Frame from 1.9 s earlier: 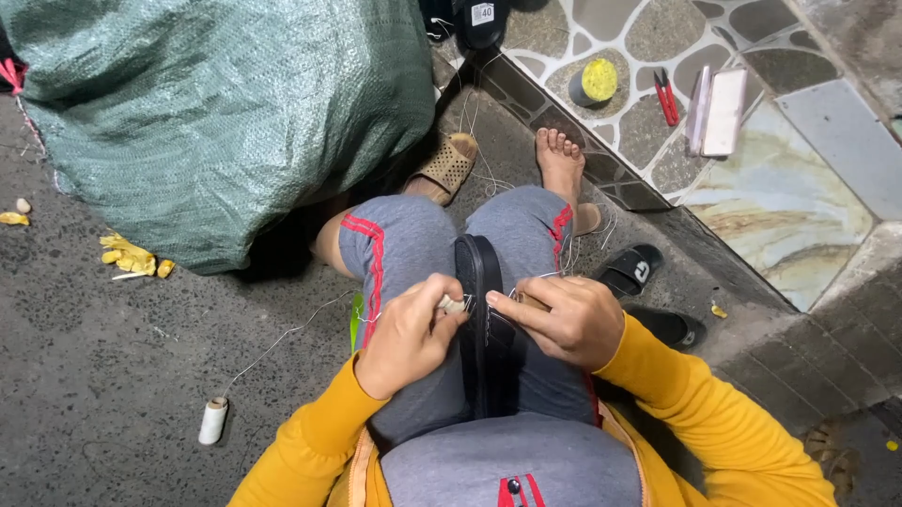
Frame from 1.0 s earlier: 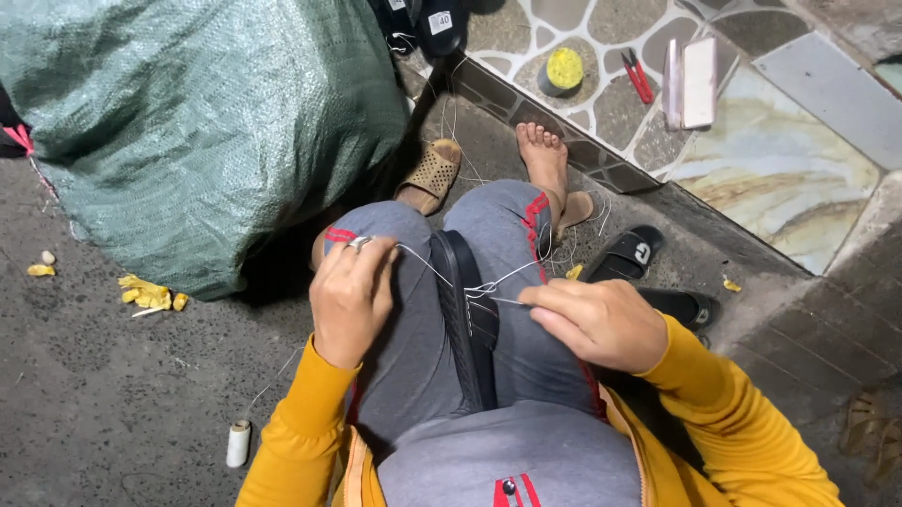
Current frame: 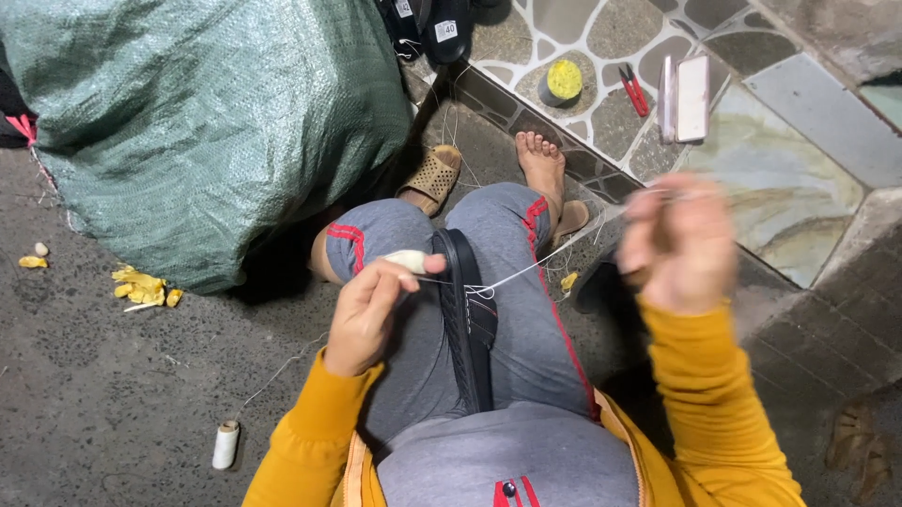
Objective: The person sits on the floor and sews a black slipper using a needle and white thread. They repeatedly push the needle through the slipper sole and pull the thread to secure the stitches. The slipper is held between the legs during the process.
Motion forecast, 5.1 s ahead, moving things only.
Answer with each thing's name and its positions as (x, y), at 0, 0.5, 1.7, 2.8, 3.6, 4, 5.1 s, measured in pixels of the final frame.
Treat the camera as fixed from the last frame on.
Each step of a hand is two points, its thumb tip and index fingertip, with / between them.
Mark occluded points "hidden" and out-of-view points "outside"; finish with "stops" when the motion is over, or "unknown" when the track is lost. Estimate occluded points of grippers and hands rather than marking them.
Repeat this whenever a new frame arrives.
wooden-handled sewing awl: (674, 197) (512, 287) (495, 283) (479, 285) (492, 284) (489, 280) (490, 274)
white thread: (488, 287) (448, 238) (451, 281) (441, 279) (445, 284) (439, 283) (441, 276)
left hand: (396, 274)/(414, 292) (404, 120)/(426, 152) (461, 324)/(430, 228) (453, 304)/(444, 229) (460, 322)/(443, 226) (462, 316)/(444, 226) (438, 287)/(436, 268)
right hand: (679, 204)/(664, 187) (498, 295)/(499, 294) (506, 302)/(478, 272) (485, 300)/(457, 276) (505, 294)/(470, 277) (506, 292)/(465, 279) (483, 286)/(455, 276)

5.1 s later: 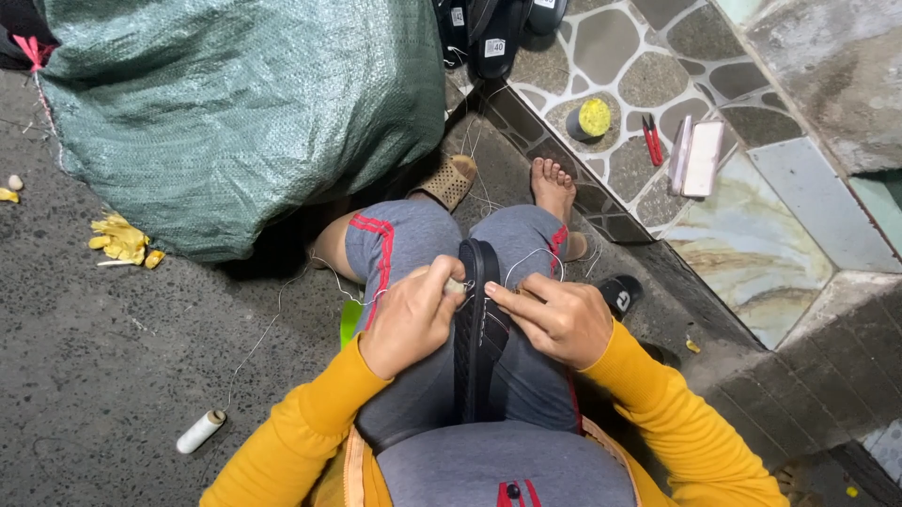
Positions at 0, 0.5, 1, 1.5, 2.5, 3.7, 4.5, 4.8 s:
wooden-handled sewing awl: (519, 293) (571, 311) (553, 323) (541, 325) (530, 291) (506, 281) (549, 309) (549, 309)
white thread: (468, 286) (518, 296) (518, 297) (501, 299) (478, 236) (467, 272) (463, 279) (469, 285)
left hand: (460, 297)/(464, 278) (465, 281)/(468, 280) (466, 269)/(473, 228) (470, 306)/(463, 273) (469, 88)/(477, 108) (485, 313)/(473, 233) (431, 312)/(441, 303) (449, 301)/(453, 294)
right hand: (509, 304)/(484, 289) (587, 329)/(555, 300) (553, 339)/(534, 317) (538, 338)/(521, 323) (499, 303)/(500, 300) (499, 291)/(485, 276) (532, 160)/(533, 151) (523, 234)/(539, 218)

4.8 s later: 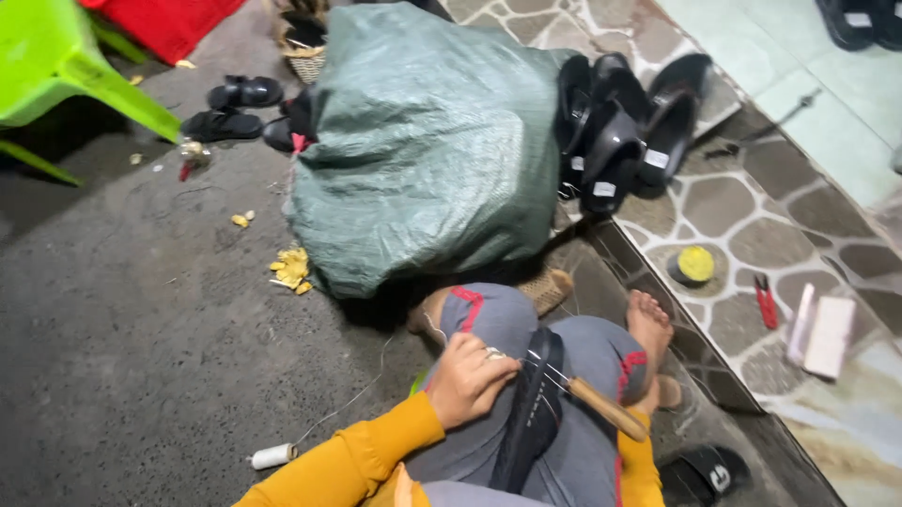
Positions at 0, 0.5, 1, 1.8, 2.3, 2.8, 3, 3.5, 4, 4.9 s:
wooden-handled sewing awl: (595, 400) (595, 400) (607, 400) (583, 342) (627, 357) (612, 363) (599, 361) (732, 337) (604, 366) (586, 337)
white thread: (533, 363) (538, 358) (543, 365) (539, 354) (575, 376) (558, 365) (556, 365) (573, 372) (561, 365) (543, 350)
left hand: (511, 372)/(516, 367) (516, 368)/(518, 364) (508, 392)/(514, 382) (527, 361)/(536, 348) (529, 358)/(538, 357) (514, 313)/(516, 307) (508, 328)/(509, 315) (496, 326)/(504, 339) (581, 276)/(585, 289) (536, 374)/(549, 310)
right hand: (606, 357)/(628, 348) (584, 292)/(583, 296) (651, 401)/(648, 398) (575, 391)/(555, 363) (657, 431)/(623, 394) (600, 412)/(588, 384) (589, 410)/(579, 385) (743, 408)/(737, 381) (577, 405)/(575, 399) (592, 381)/(562, 353)

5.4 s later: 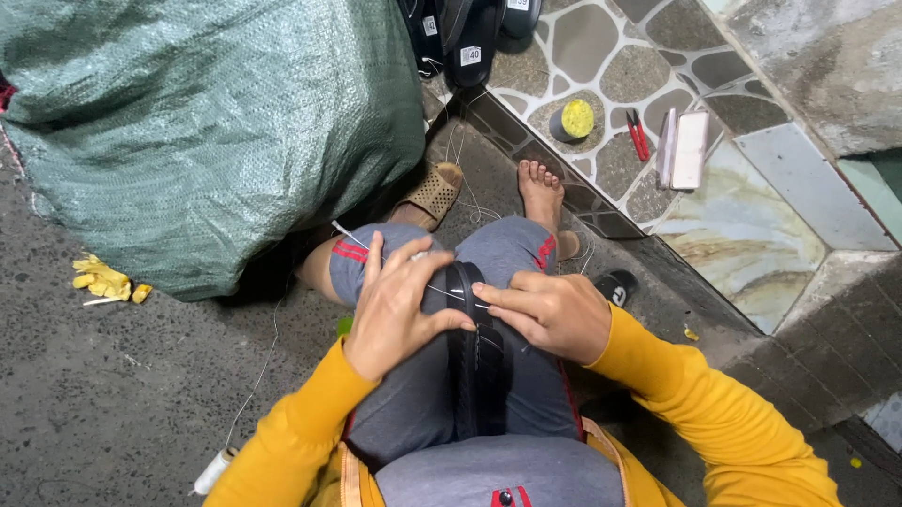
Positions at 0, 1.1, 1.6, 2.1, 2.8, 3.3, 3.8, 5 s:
black slipper: (476, 346) (484, 350) (491, 355) (491, 355) (485, 354) (483, 349) (483, 349) (459, 333)
wooden-handled sewing awl: (493, 299) (565, 294) (519, 302) (534, 307) (647, 232) (538, 308) (517, 295) (495, 315)
white thread: (451, 293) (507, 297) (492, 298) (507, 306) (517, 283) (493, 307) (455, 248) (456, 341)
left hand: (471, 326)/(451, 264) (436, 294)/(449, 289) (433, 268)/(439, 241) (494, 312)/(490, 309) (477, 316)/(472, 308) (462, 314)/(469, 323) (414, 124)/(427, 158) (461, 380)/(435, 315)
right hand: (495, 309)/(475, 294) (602, 308)/(559, 288) (539, 318)/(512, 298) (546, 320)/(524, 300) (641, 241)/(619, 221) (522, 317)/(516, 306) (498, 308)/(499, 307) (459, 323)/(467, 310)

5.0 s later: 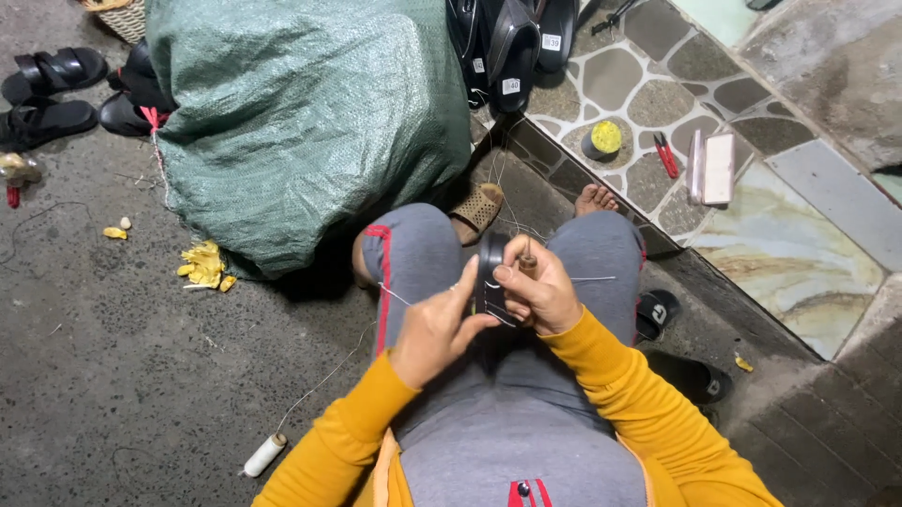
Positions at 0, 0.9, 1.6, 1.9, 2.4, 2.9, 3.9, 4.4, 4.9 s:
black slipper: (493, 282) (503, 330) (504, 328) (502, 325) (499, 326) (503, 324) (512, 326) stops
wooden-handled sewing awl: (524, 263) (682, 292) (531, 323) (547, 320) (531, 316) (538, 317) (539, 333) (543, 331) (547, 338)
white thread: (490, 284) (510, 322) (525, 311) (527, 310) (494, 324) (496, 314) (521, 317) (524, 318) (536, 321)
left hand: (494, 322)/(473, 260) (402, 307)/(404, 296) (505, 340)/(500, 275) (508, 337)/(499, 273) (481, 345)/(482, 338) (488, 325)/(493, 306) (474, 305)/(463, 298) (475, 312)/(492, 328) (469, 308)/(474, 272)
right hand: (494, 269)/(501, 260) (680, 300)/(674, 274) (545, 339)/(513, 316) (542, 332)/(513, 317) (534, 328)/(510, 315) (538, 330)/(511, 315) (556, 347)/(535, 328) (562, 342)/(539, 326) (698, 286)/(688, 274)

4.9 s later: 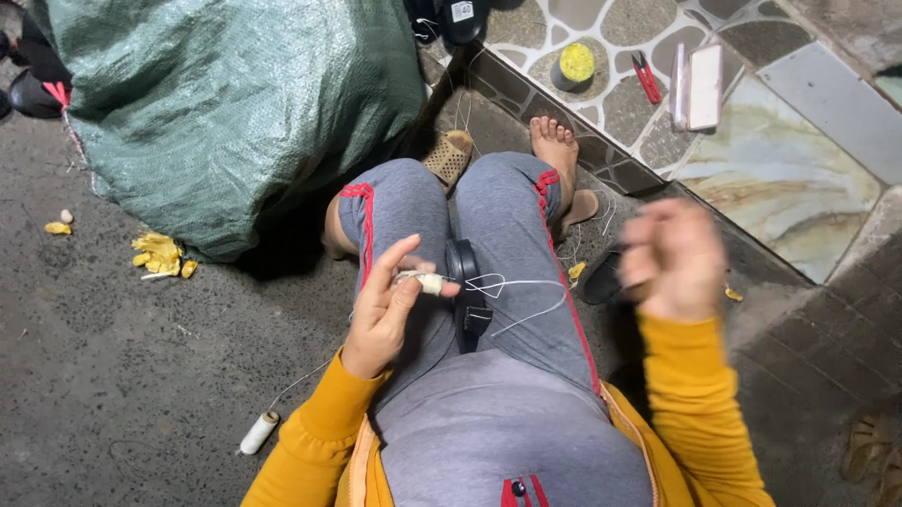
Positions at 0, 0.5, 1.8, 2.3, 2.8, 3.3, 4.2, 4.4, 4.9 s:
black slipper: (467, 294) (467, 294) (457, 290) (458, 296) (451, 283) (454, 290) (465, 287) stops
wooden-handled sewing awl: (511, 301) (516, 307) (494, 271) (487, 272) (477, 263) (488, 270) (548, 278) (512, 291) (529, 269)
white thread: (493, 284) (475, 291) (441, 276) (443, 273) (434, 265) (437, 299) (493, 275) (476, 269) (495, 260)
left hand: (414, 281)/(417, 239) (429, 225)/(436, 201) (463, 301)/(444, 234) (471, 295)/(450, 236) (466, 295)/(444, 233) (430, 311)/(434, 307) (434, 270)/(440, 270) (414, 251)/(423, 254) (477, 278)/(474, 265)
right hand: (671, 225)/(661, 213) (499, 313)/(496, 307) (507, 286)/(472, 276) (490, 283)/(468, 273) (486, 278)/(465, 271) (494, 279)/(468, 273) (588, 295)/(546, 272) (542, 299)/(503, 285) (545, 287)/(519, 267)

